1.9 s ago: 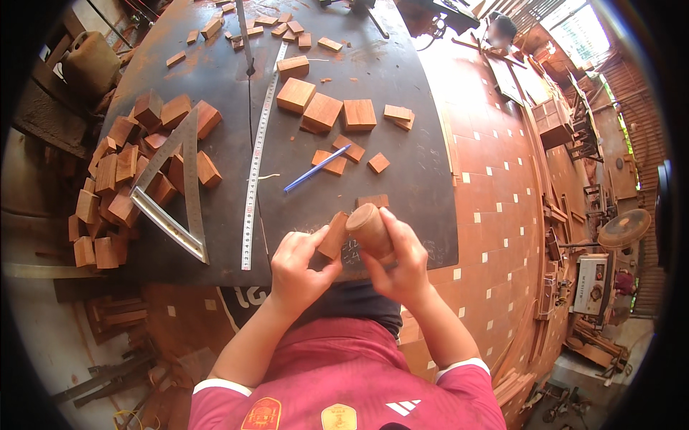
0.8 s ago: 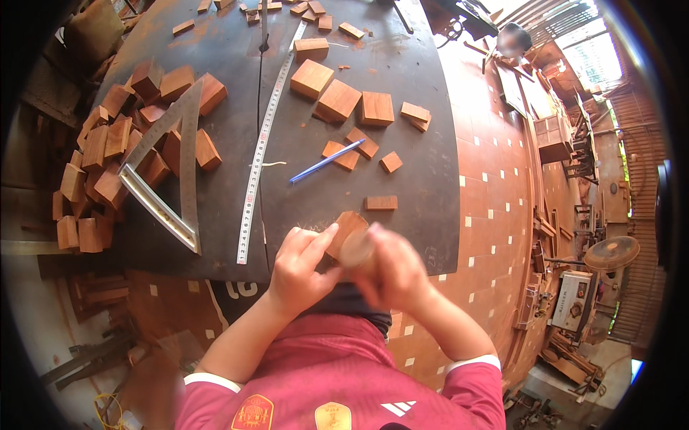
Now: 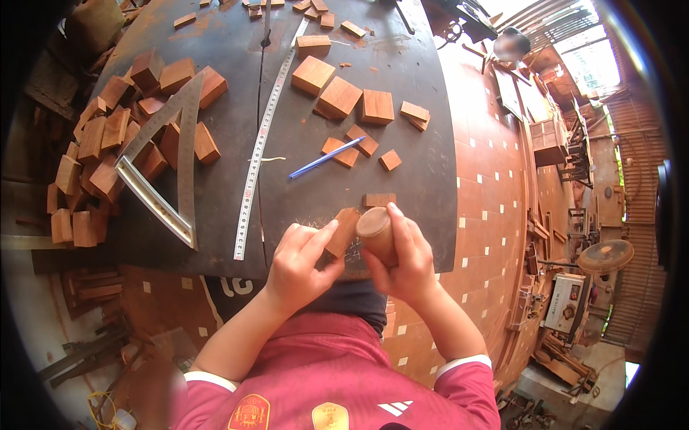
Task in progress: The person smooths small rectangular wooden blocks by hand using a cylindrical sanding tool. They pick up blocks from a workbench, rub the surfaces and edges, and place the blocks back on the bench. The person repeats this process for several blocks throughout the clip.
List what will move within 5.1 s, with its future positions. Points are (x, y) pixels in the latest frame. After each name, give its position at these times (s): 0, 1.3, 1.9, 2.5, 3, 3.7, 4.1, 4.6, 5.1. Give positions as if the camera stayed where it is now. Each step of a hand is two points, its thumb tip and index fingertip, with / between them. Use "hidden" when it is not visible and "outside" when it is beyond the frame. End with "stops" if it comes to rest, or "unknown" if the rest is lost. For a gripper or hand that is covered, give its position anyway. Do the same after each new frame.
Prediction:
cylindrical sanding tool: (377, 233) (377, 234) (354, 260) (370, 241) (362, 250) (349, 273) (378, 238) (376, 238) (373, 241)
right hand: (360, 257)/(379, 215) (358, 261)/(375, 217) (355, 270)/(369, 225) (362, 258)/(380, 210) (357, 264)/(374, 216) (351, 276)/(363, 233) (360, 261)/(379, 218) (359, 263)/(379, 215) (355, 266)/(376, 221)

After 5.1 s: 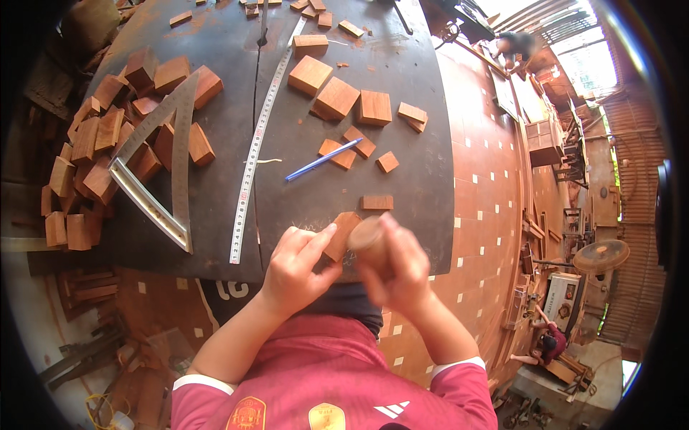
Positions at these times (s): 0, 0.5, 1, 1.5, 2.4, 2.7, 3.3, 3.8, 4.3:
rectangular wooden block: (340, 235) (342, 234) (340, 232) (326, 227) (316, 221) (320, 223) (336, 236) (326, 234) (335, 236)
cylindrical sanding tool: (370, 244) (364, 250) (450, 236) (498, 261) (427, 258) stops
left hand: (331, 257)/(335, 225) (331, 256)/(335, 224) (330, 253)/(329, 223) (322, 245)/(314, 213) (309, 233)/(296, 207) (317, 236)/(304, 212) (330, 261)/(345, 204) (336, 257)/(315, 209) (316, 248)/(329, 223)
right hand: (352, 269)/(373, 225) (354, 269)/(372, 223) (422, 245)/(463, 215) (483, 260)/(511, 250) (415, 259)/(446, 242) stops

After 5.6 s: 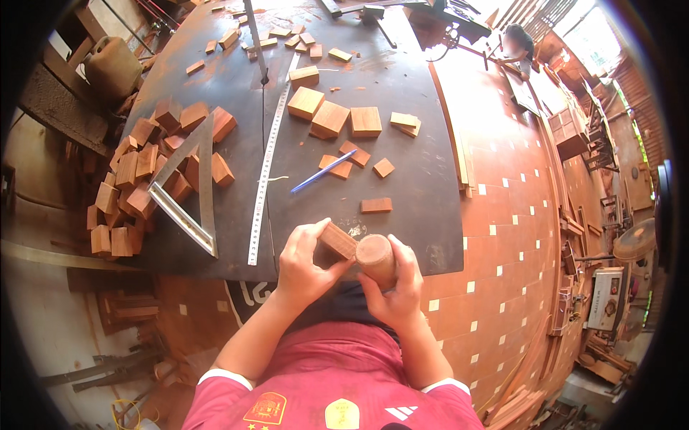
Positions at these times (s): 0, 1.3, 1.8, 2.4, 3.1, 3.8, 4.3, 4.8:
rectangular wooden block: (337, 241) (347, 231) (352, 235) (359, 233) (360, 232) (360, 232) (358, 229) (359, 224)
cylindrical sanding tool: (377, 260) (396, 247) (380, 248) (384, 222) (391, 243) (389, 240) (389, 241) (410, 252)
left hand: (349, 258)/(327, 219) (347, 245)/(347, 216) (354, 244)/(352, 223) (356, 242)/(357, 222) (355, 242)/(357, 221) (355, 240)/(356, 220) (354, 238)/(354, 220) (360, 237)/(356, 213)
right hand: (359, 275)/(389, 239) (381, 260)/(403, 222) (367, 257)/(387, 214) (371, 235)/(395, 194) (376, 246)/(403, 207) (373, 247)/(399, 207) (373, 249)/(399, 209) (396, 256)/(421, 222)

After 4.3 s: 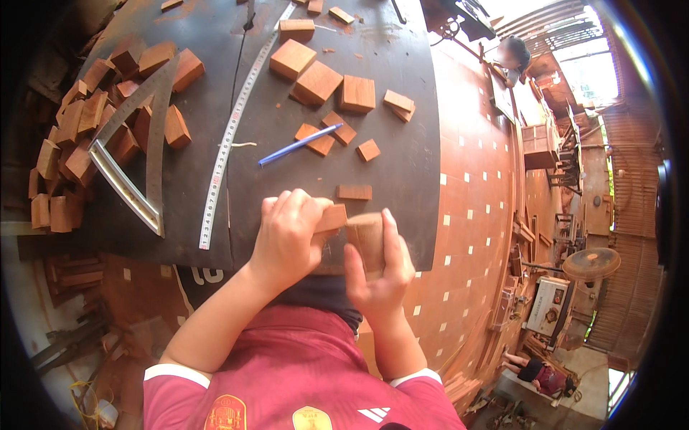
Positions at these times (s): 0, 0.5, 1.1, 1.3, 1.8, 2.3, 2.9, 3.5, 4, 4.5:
rectangular wooden block: (331, 219) (334, 216) (309, 220) (314, 223) (323, 225) (320, 219) (319, 225) (315, 228) (310, 221) (308, 226)
cylindrical sanding tool: (367, 240) (386, 253) (348, 238) (344, 240) (319, 271) (328, 261) (337, 255) (356, 238) (348, 234) (354, 233)
left hand: (324, 228)/(328, 209) (333, 229)/(334, 204) (308, 240)/(303, 212) (309, 239)/(306, 216) (314, 242)/(309, 215) (310, 241)/(308, 212) (307, 243)/(308, 214) (309, 243)/(309, 217) (310, 238)/(303, 214) (310, 239)/(301, 218)
right hand: (346, 245)/(384, 207) (369, 256)/(402, 223) (326, 255)/(365, 213) (328, 259)/(358, 221) (316, 278)/(333, 244) (319, 274)/(349, 232) (325, 269)/(352, 237) (333, 257)/(370, 224) (323, 256)/(360, 224) (333, 245)/(377, 212)

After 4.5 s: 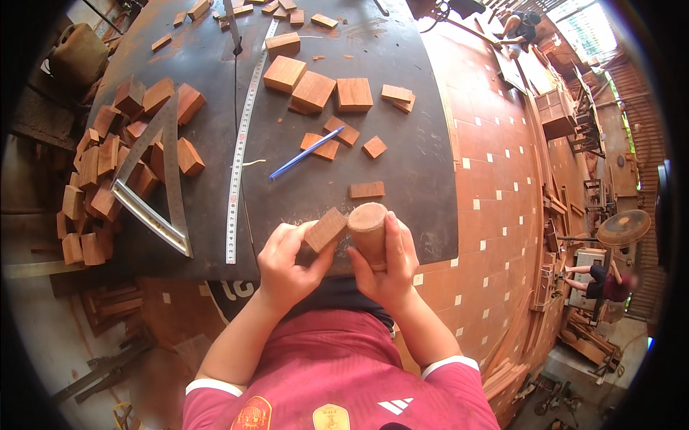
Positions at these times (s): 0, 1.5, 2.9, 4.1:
rectangular wooden block: (325, 230) (295, 212) (293, 199) (322, 223)
cylindrical sanding tool: (369, 230) (318, 236) (326, 237) (392, 217)
left hand: (330, 242)/(317, 222) (303, 229)/(292, 211) (297, 225)/(288, 208) (326, 239)/(310, 215)
right hand: (352, 244)/(387, 207) (320, 253)/(348, 208) (321, 252)/(344, 214) (370, 232)/(402, 196)

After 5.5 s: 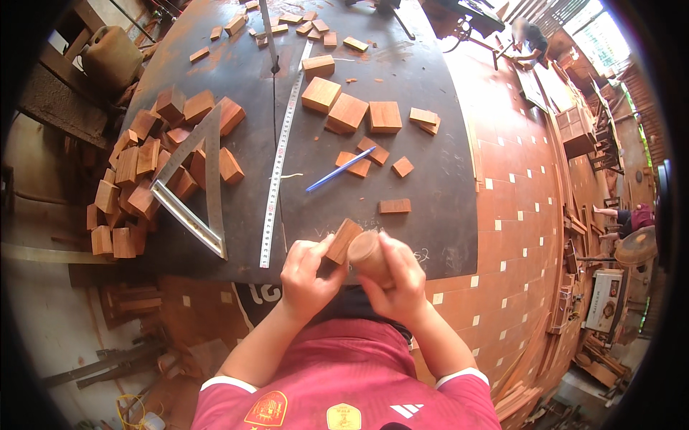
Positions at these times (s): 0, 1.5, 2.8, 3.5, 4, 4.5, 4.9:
rectangular wooden block: (342, 241) (347, 242) (350, 241) (358, 240) (352, 237) (343, 244) (345, 246)
cylindrical sanding tool: (369, 257) (363, 264) (361, 270) (391, 242) (354, 276) (380, 246) (364, 269)
left hand: (341, 259)/(332, 235) (342, 262)/(337, 235) (345, 263)/(340, 237) (354, 259)/(350, 234) (346, 260)/(339, 234) (340, 261)/(336, 237) (340, 263)/(336, 239)
right hand: (357, 277)/(374, 237) (361, 278)/(372, 239) (362, 278)/(373, 241) (375, 264)/(395, 226) (352, 291)/(359, 254) (367, 266)/(384, 229) (364, 280)/(376, 244)

